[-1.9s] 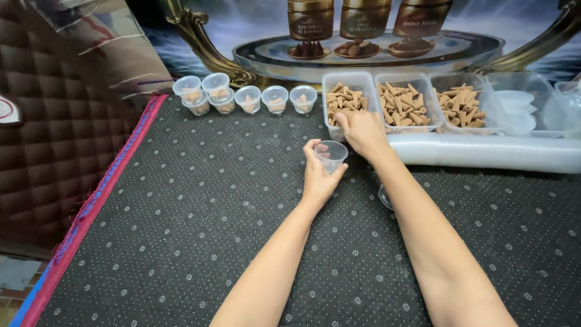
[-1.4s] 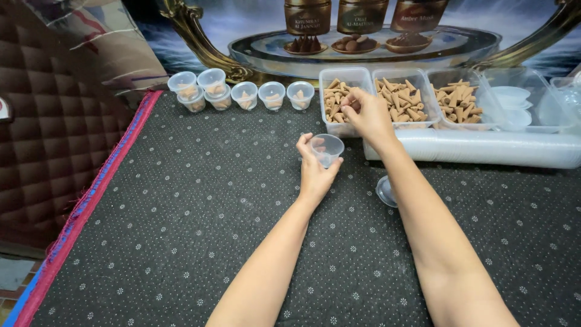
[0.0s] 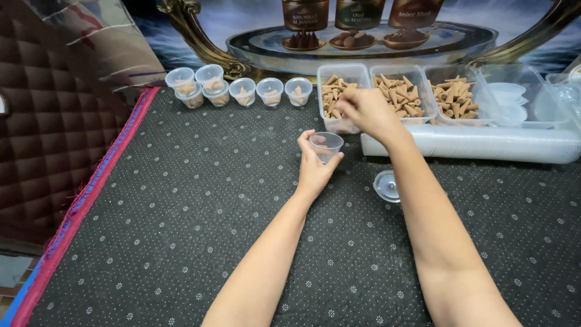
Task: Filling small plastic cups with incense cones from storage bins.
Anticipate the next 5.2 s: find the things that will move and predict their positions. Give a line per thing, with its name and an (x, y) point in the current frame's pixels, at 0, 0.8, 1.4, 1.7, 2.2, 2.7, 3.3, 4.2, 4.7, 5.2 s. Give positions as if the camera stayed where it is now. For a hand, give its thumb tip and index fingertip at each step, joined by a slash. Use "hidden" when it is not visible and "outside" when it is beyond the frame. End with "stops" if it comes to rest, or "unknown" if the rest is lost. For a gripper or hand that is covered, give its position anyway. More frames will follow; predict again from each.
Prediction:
brown incense cone: hidden hidden (345, 99) (341, 111) (333, 132) (327, 151) (329, 150) hidden hidden hidden
right hand: (336, 105)/(341, 110) (330, 108)/(336, 119) (339, 112)/(340, 96) (329, 144)/(324, 140) (331, 150)/(329, 149) (344, 103)/(350, 116) (338, 109)/(348, 123) (331, 151)/(330, 149) (348, 103)/(349, 102) (336, 109)/(349, 118)

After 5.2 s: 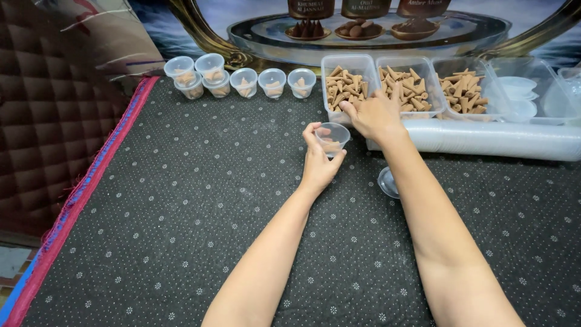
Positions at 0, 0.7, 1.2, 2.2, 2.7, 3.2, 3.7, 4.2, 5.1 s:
small clear plastic cup: (331, 139) (331, 138) (331, 144) (336, 176) (354, 188) (349, 183) (342, 183) (339, 188) (340, 187)
clear round plastic lid: (388, 183) (388, 183) (388, 183) (394, 178) (363, 197) (357, 193) (349, 194) (347, 201) (347, 200)
left hand: (343, 152)/(320, 125) (342, 152)/(319, 124) (347, 154)/(324, 125) (348, 189)/(320, 159) (370, 206)/(347, 170) (345, 182)/(334, 168) (332, 174)/(331, 165) (332, 174)/(337, 168) (328, 174)/(330, 172)
right hand: (341, 102)/(353, 111) (354, 96)/(356, 95) (328, 137)/(329, 137) (392, 167)/(389, 159) (359, 173)/(355, 167) (362, 170)/(354, 162) (356, 180)/(350, 166) (354, 181)/(348, 171) (353, 182)/(346, 170)

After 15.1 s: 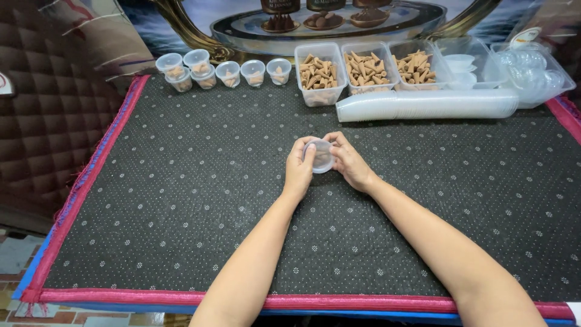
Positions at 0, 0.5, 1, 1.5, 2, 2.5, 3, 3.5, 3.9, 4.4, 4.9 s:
small clear plastic cup: (320, 157) (318, 151) (299, 131) (245, 97) (223, 63) stops
clear round plastic lid: (320, 155) (317, 149) (299, 126) (245, 92) (222, 58) stops
small clear plastic cup: hidden hidden hidden hidden hidden hidden hidden hidden hidden (347, 113) (298, 125)
left hand: (314, 145)/(319, 140) (321, 151)/(309, 138) (301, 138)/(280, 130) (244, 104)/(230, 99) (213, 74)/(211, 62) (217, 81)/(210, 72) (259, 112)/(249, 104) (307, 148)/(311, 123) (345, 129)/(345, 100) (345, 128)/(346, 97) (311, 128)/(285, 111)
right hand: (329, 146)/(323, 140) (330, 142)/(325, 136) (313, 124)/(311, 124) (257, 97)/(261, 93) (231, 75)/(238, 60) (228, 82)/(232, 62) (260, 115)/(253, 94) (362, 130)/(348, 113) (363, 124)/(355, 99) stops

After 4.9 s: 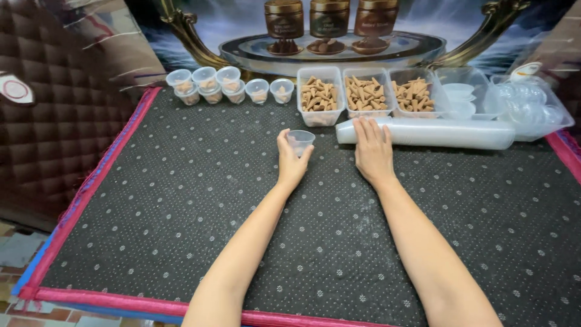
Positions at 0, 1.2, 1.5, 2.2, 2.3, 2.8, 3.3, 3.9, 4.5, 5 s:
brown incense cone: hidden hidden hidden (311, 106) (308, 104) (298, 130) hidden hidden (299, 141) (298, 139)
right hand: (360, 144)/(355, 121) (301, 109)/(312, 115) (300, 113)/(311, 113) (312, 110)/(311, 107) (312, 108)/(310, 103) (301, 129)/(300, 127) (304, 140)/(301, 138) (305, 142)/(302, 141) (314, 96)/(321, 104) (307, 104)/(317, 117)

